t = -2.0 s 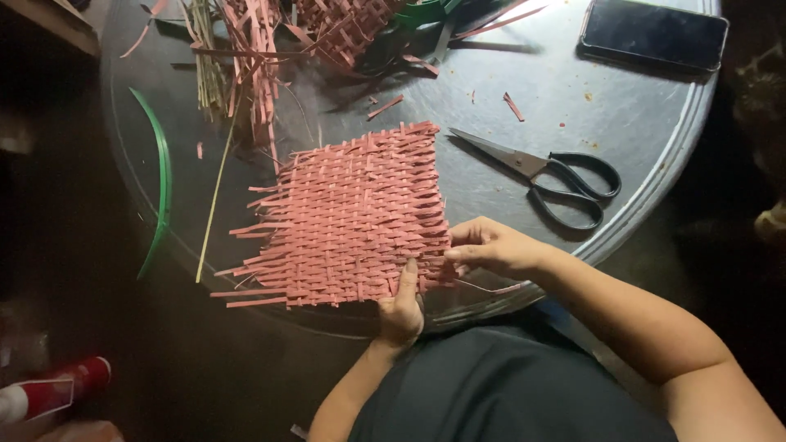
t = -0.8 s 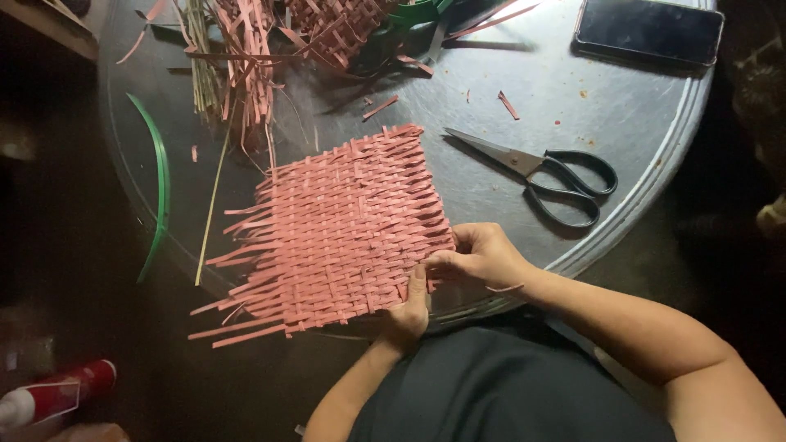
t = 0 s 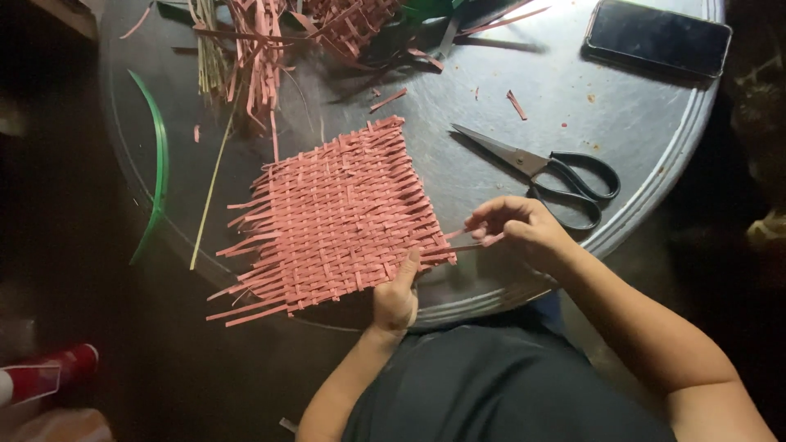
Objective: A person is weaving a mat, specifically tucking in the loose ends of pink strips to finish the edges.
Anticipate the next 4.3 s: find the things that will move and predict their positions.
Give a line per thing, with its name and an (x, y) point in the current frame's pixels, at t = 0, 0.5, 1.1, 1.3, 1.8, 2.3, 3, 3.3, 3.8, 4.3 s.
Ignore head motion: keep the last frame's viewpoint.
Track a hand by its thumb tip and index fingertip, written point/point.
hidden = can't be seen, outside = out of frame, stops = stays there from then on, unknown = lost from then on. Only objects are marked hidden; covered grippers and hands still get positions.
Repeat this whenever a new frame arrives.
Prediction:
left hand: (418, 270)/(402, 253) (423, 274)/(422, 263) (423, 280)/(423, 266) (424, 282)/(416, 264) (424, 281)/(412, 265) (429, 290)/(413, 270) (424, 284)/(410, 265) (430, 278)/(402, 256) (435, 264)/(402, 237) (435, 266)/(399, 242)
right hand: (498, 230)/(474, 214) (472, 245)/(463, 238) (451, 257)/(453, 254) (453, 245)/(459, 249) (462, 238)/(459, 246) (456, 252)/(461, 251) (451, 251)/(456, 250) (448, 247)/(452, 248) (436, 249)/(439, 252) (441, 249)/(446, 250)

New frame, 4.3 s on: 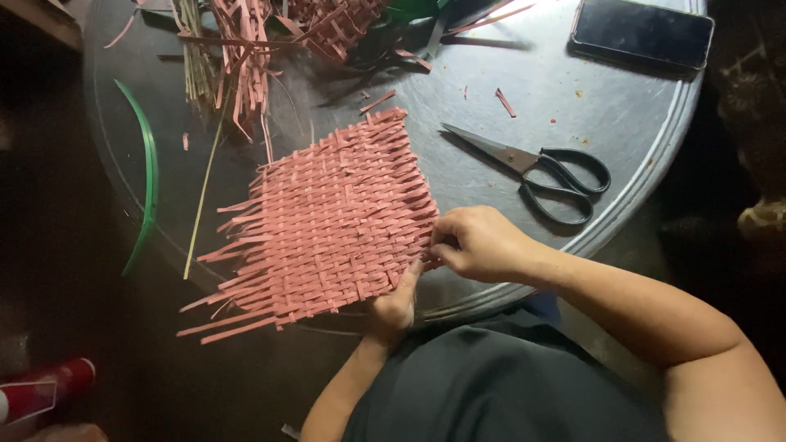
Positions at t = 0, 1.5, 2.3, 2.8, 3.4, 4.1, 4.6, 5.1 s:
pink woven mat: (346, 220) (331, 197) (344, 189) (345, 188) (337, 191) (341, 195) (348, 196) (351, 196)
left hand: (427, 267)/(391, 244) (406, 264)/(388, 238) (405, 256)/(387, 231) (403, 252)/(385, 227) (399, 251)/(377, 228) (390, 248)/(381, 233) (391, 247)/(380, 226) (392, 247)/(375, 223)
right hand: (432, 249)/(438, 250) (436, 260)/(434, 262) (430, 255)/(436, 261) (432, 251)/(436, 253) (428, 240)/(424, 238) (422, 237)/(427, 235) (424, 250)/(421, 242) (414, 258)/(416, 249)

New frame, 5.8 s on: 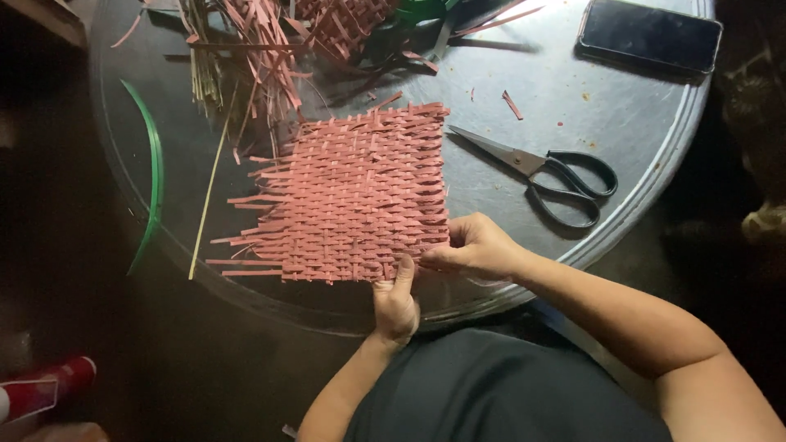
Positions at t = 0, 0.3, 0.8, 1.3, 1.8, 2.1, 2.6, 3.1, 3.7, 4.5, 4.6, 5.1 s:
pink woven mat: (367, 198) (357, 199) (350, 206) (345, 203) (349, 203) (348, 203) (350, 204) (347, 201) (343, 202) (352, 205) (352, 205) (332, 179)
left hand: (395, 248)/(387, 227) (400, 251)/(386, 231) (401, 255)/(386, 236) (406, 256)/(396, 236) (405, 252)/(405, 235) (405, 260)/(400, 243) (400, 255)/(388, 236) (395, 251)/(381, 229) (391, 252)/(385, 238) (407, 266)/(407, 259) (413, 262)/(416, 258) (423, 260)/(408, 235)
right hand: (421, 260)/(430, 260) (438, 245)/(441, 222) (436, 248)/(442, 243) (429, 247)/(441, 246) (426, 245)/(438, 246) (425, 250)/(434, 248) (430, 253)/(430, 253) (421, 247)/(429, 258) (468, 237)/(458, 238) (469, 248)/(467, 240) (470, 242)/(464, 239) (434, 270)/(427, 241)

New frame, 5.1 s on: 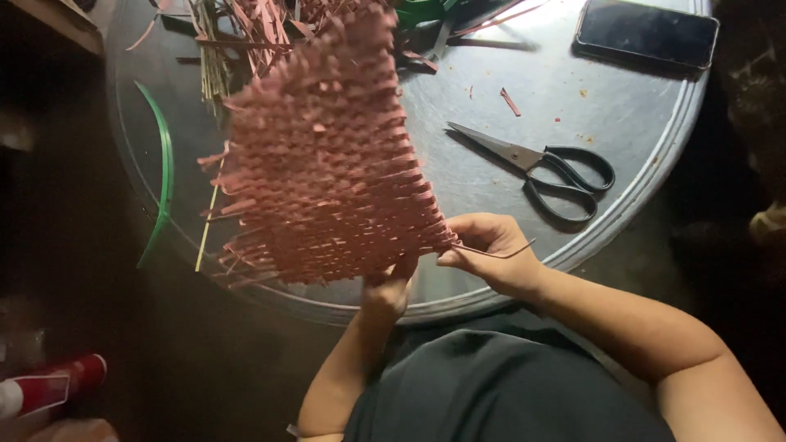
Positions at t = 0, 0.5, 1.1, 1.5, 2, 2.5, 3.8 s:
pink woven mat: (332, 172) (362, 204) (333, 193) (323, 144) (345, 218) (321, 211) (285, 208)
left hand: (421, 251)/(406, 226) (430, 246)/(414, 217) (422, 253)/(420, 230) (416, 241)/(399, 209) (434, 237)/(421, 211) (428, 242)/(422, 237) (432, 242)/(444, 219)
right hand: (431, 259)/(424, 231) (437, 260)/(430, 232) (439, 261)/(432, 224) (432, 261)/(431, 258) (447, 255)/(439, 249) (457, 272)/(445, 282) (458, 233)/(456, 239)

